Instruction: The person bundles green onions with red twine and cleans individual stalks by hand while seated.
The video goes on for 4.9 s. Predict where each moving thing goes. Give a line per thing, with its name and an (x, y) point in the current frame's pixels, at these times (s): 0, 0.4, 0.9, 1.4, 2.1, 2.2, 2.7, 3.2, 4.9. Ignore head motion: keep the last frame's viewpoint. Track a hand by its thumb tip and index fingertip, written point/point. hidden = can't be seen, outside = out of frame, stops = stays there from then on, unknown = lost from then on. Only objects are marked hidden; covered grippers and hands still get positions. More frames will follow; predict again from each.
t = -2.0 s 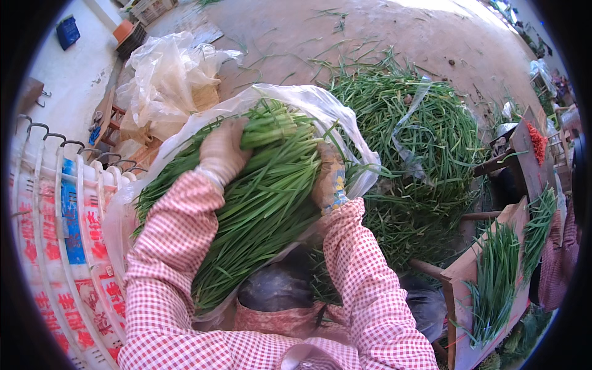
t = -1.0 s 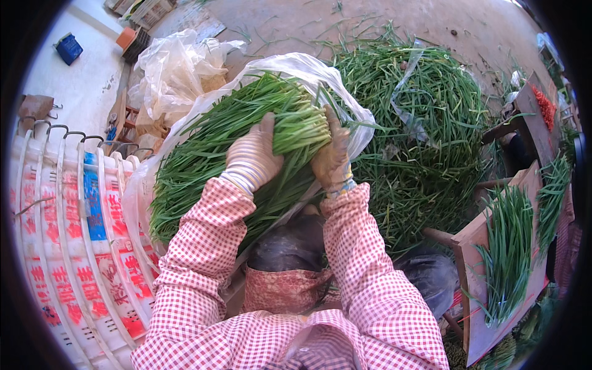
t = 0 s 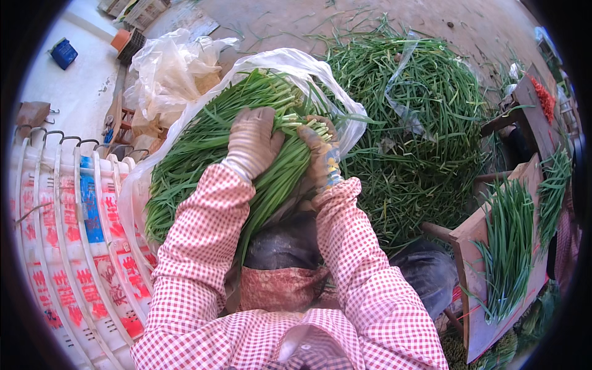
bunch of green onions: (278, 176) (274, 178) (265, 196) (273, 193) (216, 255) (231, 277) (450, 205) (422, 290) (519, 189)
left hand: (279, 134)/(273, 111) (304, 174)/(289, 125) (274, 125)/(275, 102) (294, 152)/(281, 122) (270, 187)/(276, 136) (265, 190)/(274, 136) (246, 168)/(250, 126) (357, 261)/(433, 265) (504, 208)/(513, 214)
right hand: (300, 127)/(308, 118) (298, 149)/(309, 113) (298, 142)/(307, 134) (309, 133)/(311, 127) (247, 279)/(243, 268) (274, 299)/(274, 283) (497, 166)/(505, 164) (350, 359)/(346, 354) (503, 216)/(514, 169)

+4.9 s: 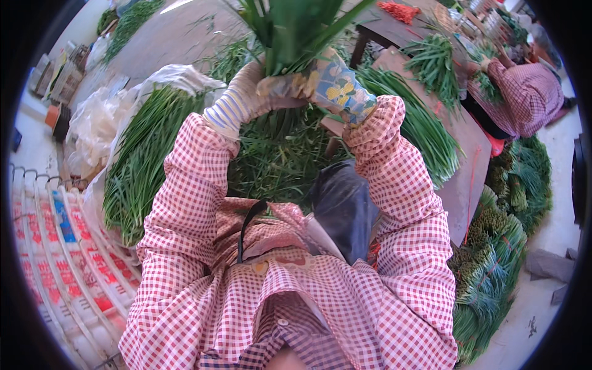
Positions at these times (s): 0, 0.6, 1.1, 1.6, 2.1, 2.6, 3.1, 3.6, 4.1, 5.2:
bunch of green onions: (291, 42) (231, 71) (317, 44) (341, 57) (338, 89) (336, 116) (370, 69) (334, 75) (316, 108) (304, 119)
left hand: (274, 53)/(303, 56) (250, 117)/(227, 99) (237, 131)/(252, 109) (244, 153)/(249, 158) (271, 139)/(263, 129) (261, 143)/(259, 135) (249, 167)/(250, 158) (267, 128)/(274, 120) (256, 165)/(264, 162) (244, 120)/(261, 114)
right hand: (299, 63)/(292, 39) (237, 39)/(223, 19) (302, 56)/(293, 38) (361, 23)/(350, 18) (336, 75)/(333, 66) (349, 99)/(354, 45) (405, 29)/(390, 19) (355, 40)/(344, 33) (314, 85)/(317, 56) (314, 88)/(302, 49)

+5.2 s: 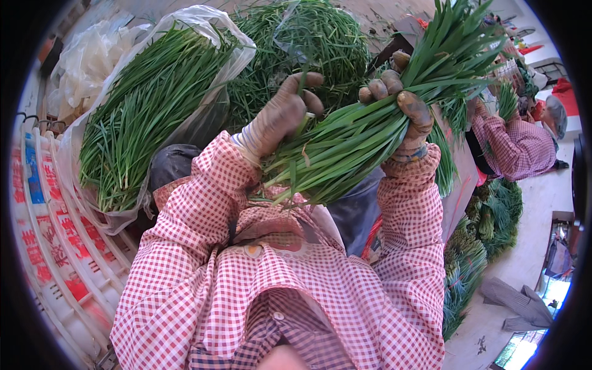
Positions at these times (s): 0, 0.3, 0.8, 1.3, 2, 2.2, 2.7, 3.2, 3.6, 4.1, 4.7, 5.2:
bunch of green onions: (379, 120) (392, 108) (404, 91) (387, 53) (226, 156) (220, 165) (229, 191) (232, 191) (237, 197) (235, 191) (246, 193) (241, 193)
left hand: (311, 96)/(323, 95) (300, 143)/(306, 136) (314, 144)/(321, 119) (284, 160)/(285, 161) (208, 166)/(237, 157) (205, 187)/(235, 177) (219, 221)/(240, 207) (232, 226)/(245, 200) (239, 233)/(249, 205) (237, 232)/(243, 194) (247, 222)/(240, 189) (244, 230)/(227, 188)
right hand: (406, 99)/(398, 55) (425, 79)/(416, 47) (429, 67)/(422, 43) (358, 42)/(360, 31) (240, 227)/(231, 201) (276, 163)/(294, 132) (289, 143)/(285, 137) (259, 186)/(264, 155) (281, 160)/(280, 154) (282, 170)/(270, 153) (281, 175)/(281, 159) (264, 177)/(258, 151)

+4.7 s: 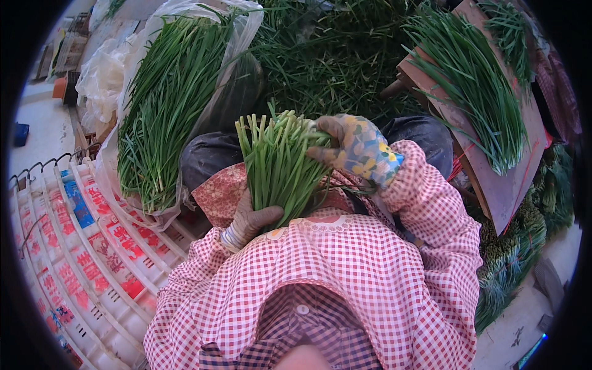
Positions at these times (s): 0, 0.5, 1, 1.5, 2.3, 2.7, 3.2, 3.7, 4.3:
bunch of green onions: (280, 176) (277, 174) (282, 174) (283, 173) (295, 176) (293, 174) (296, 178) (300, 176) (295, 176)
left hand: (281, 212)/(276, 170) (283, 215)/(263, 170) (287, 218)/(265, 174) (281, 211)/(269, 171) (287, 215)/(272, 175) (287, 209)/(273, 174) (289, 209)/(278, 176) stops
right hand: (316, 152)/(315, 131) (295, 159)/(285, 128) (303, 158)/(293, 139) (310, 153)/(295, 139) (281, 118)/(284, 123) (291, 134)/(288, 123) (286, 131)/(286, 127) (267, 135)/(265, 133) (292, 146)/(278, 128)

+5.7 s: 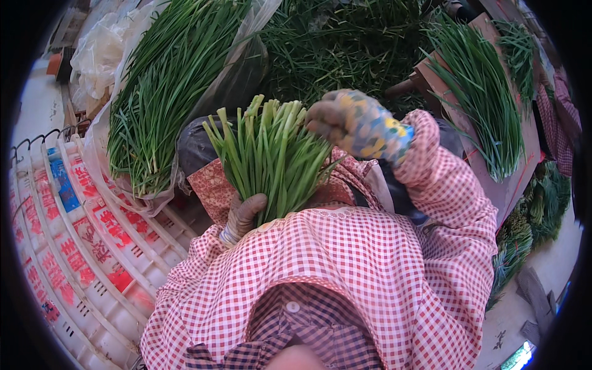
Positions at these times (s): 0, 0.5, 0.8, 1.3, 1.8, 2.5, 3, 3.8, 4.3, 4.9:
bunch of green onions: (271, 166) (276, 167) (283, 164) (292, 163) (292, 168) hidden hidden hidden (268, 164) (278, 158)
left hand: (262, 199)/(269, 169) (258, 194)/(271, 167) (266, 199)/(269, 171) (273, 196)/(277, 174) (275, 198)/(279, 174) unknown
right hand: (316, 126)/(315, 113) (331, 98)/(330, 89) (312, 105)/(296, 98) (333, 77)/(326, 77) (294, 129)/(280, 118) (359, 108)/(352, 92) (298, 129)/(286, 124) (301, 143)/(298, 125) (302, 112)/(304, 103) (301, 70)/(253, 83)

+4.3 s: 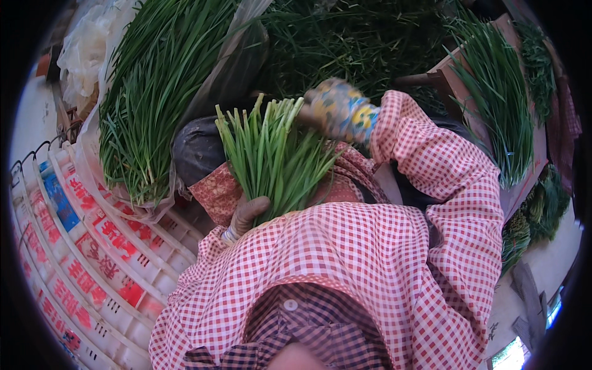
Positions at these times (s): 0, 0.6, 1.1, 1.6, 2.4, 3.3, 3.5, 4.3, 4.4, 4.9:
bunch of green onions: (273, 166) (285, 166) (323, 191) (314, 183) (355, 190) (398, 38) outside (305, 78) (315, 32) (287, 8)
left hand: (264, 204)/(273, 170) (276, 229)/(272, 171) (333, 238)/(317, 107) (346, 184)/(328, 105) (369, 194)/(367, 133) (434, 268)/(457, 224) (416, 126)/(475, 149) (288, 104)/(357, 23) (300, 83)/(367, 2) (339, 61)/(375, 12)
right hand: (309, 108)/(311, 95) (311, 69)/(254, 84) (360, 87)/(318, 86) (386, 98)/(339, 94) (374, 140)/(382, 126) outside (429, 10)/outside (325, 269)/(305, 277) (367, 277)/(371, 266) (360, 113)/(380, 37)

